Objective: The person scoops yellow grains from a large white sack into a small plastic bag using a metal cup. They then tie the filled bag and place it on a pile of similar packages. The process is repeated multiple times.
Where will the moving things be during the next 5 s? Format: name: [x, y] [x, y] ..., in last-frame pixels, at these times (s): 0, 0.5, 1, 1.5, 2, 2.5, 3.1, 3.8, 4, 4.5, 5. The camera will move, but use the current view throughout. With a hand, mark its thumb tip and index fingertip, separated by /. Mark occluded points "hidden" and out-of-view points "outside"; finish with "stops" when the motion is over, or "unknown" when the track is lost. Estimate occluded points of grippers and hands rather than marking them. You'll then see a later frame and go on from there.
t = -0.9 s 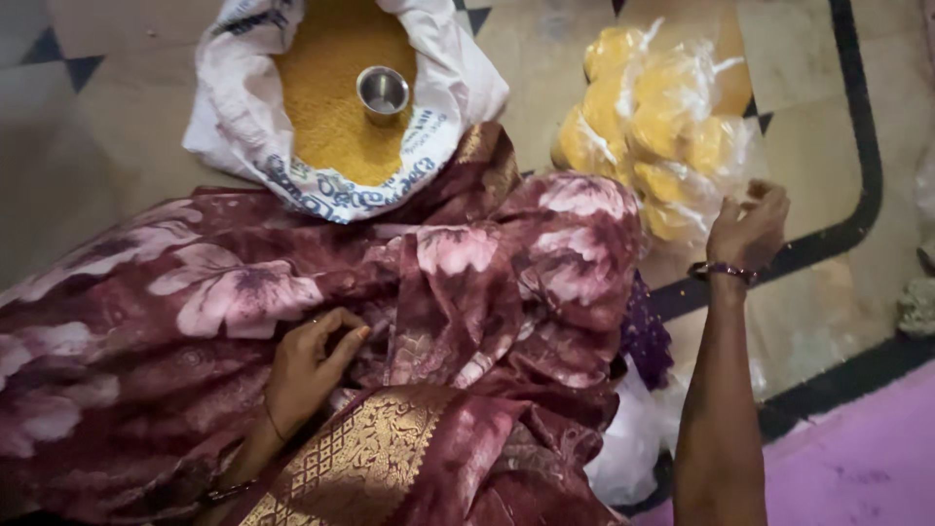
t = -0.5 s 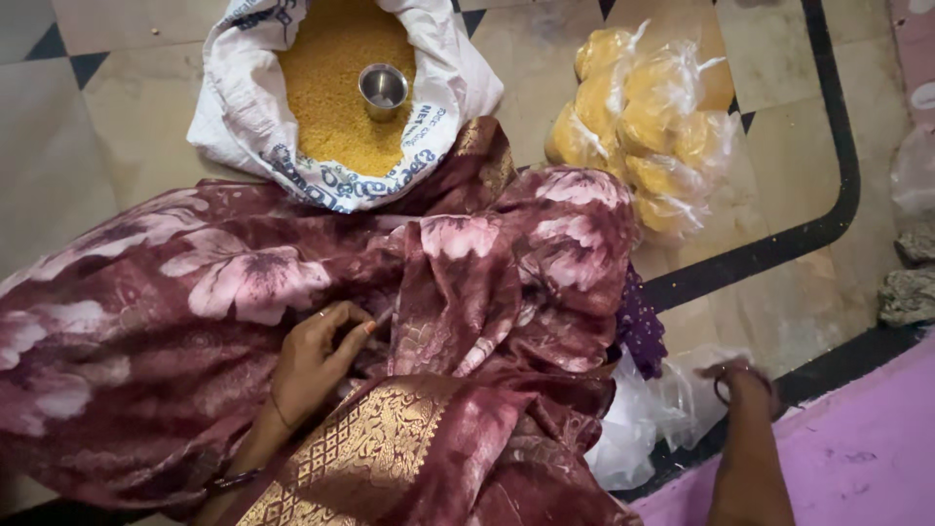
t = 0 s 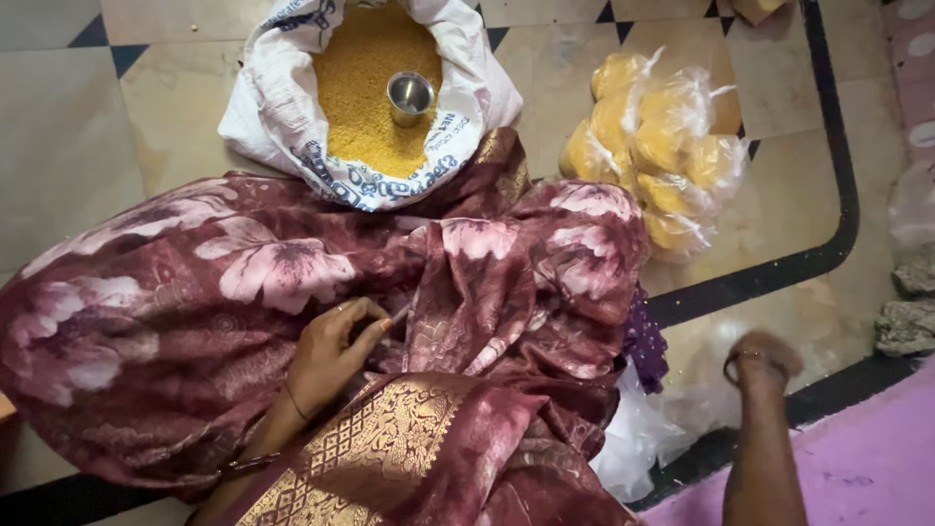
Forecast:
clear plastic bag: [719, 373] [514, 190] [457, 253] [443, 233] [417, 195] [424, 199] [421, 165] [430, 175] [441, 177] [424, 131] [297, 18]
left hand: [385, 322]/[384, 318] [347, 277]/[342, 233] [258, 190]/[245, 124] [343, 209]/[360, 204] [295, 179]/[325, 193] [327, 185]/[308, 150] [419, 244]/[410, 204] [424, 244]/[422, 211] [401, 230]/[398, 191] [372, 164]/[388, 138] [262, 68]/outside
right hand: [740, 353]/[749, 356] [554, 188]/[537, 158] [466, 232]/[449, 212] [467, 225]/[458, 211] [540, 204]/[526, 201] [453, 250]/[444, 199] [424, 248]/[431, 193] [427, 248]/[452, 194] [434, 236]/[462, 199] [442, 213]/[465, 158] [464, 121]/[458, 106]

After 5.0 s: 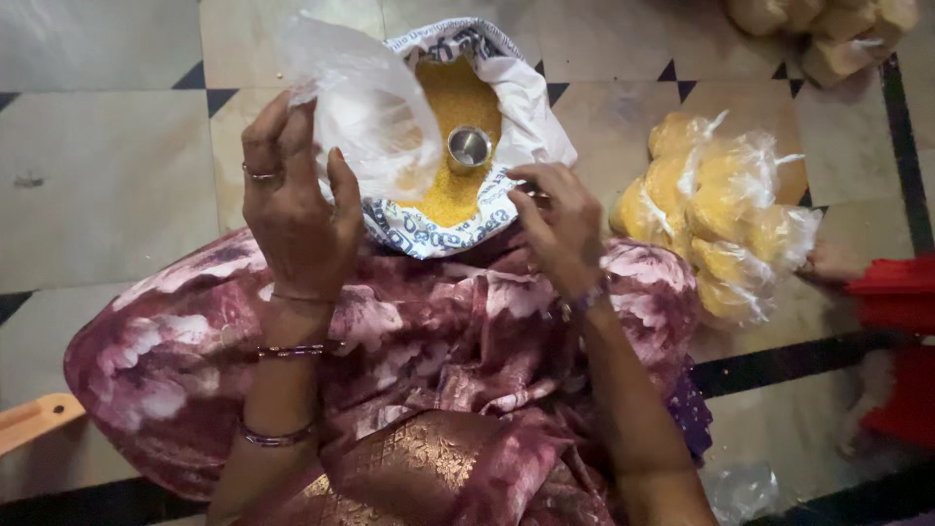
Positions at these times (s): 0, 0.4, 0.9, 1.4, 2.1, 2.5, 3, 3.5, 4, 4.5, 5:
clear plastic bag: [365, 110] [294, 126] [350, 143] [367, 141] [367, 135] [413, 161] [423, 151] [429, 163] [429, 177] stops
small metal cup: [467, 148] [460, 147] [468, 161] [465, 147] [460, 128] [482, 133] [536, 88] [442, 174] [444, 201] [462, 185] hidden
left hand: [328, 152]/[309, 97] [338, 150]/[313, 102] [343, 156]/[321, 102] [337, 149]/[313, 98] [339, 144]/[318, 89] [380, 172]/[366, 99] [405, 178]/[384, 105] [410, 193]/[398, 115] [415, 207]/[412, 139] [420, 211]/[400, 130] [430, 205]/[395, 129]
right hand: [514, 192]/[509, 177] [468, 174]/[472, 132] [451, 184]/[466, 177] [430, 188]/[439, 181] [469, 147]/[472, 144] [490, 157]/[489, 149] [562, 127]/[553, 111] [456, 191]/[457, 187] [441, 168]/[456, 182] [472, 145]/[472, 171] [479, 171]/[492, 177]

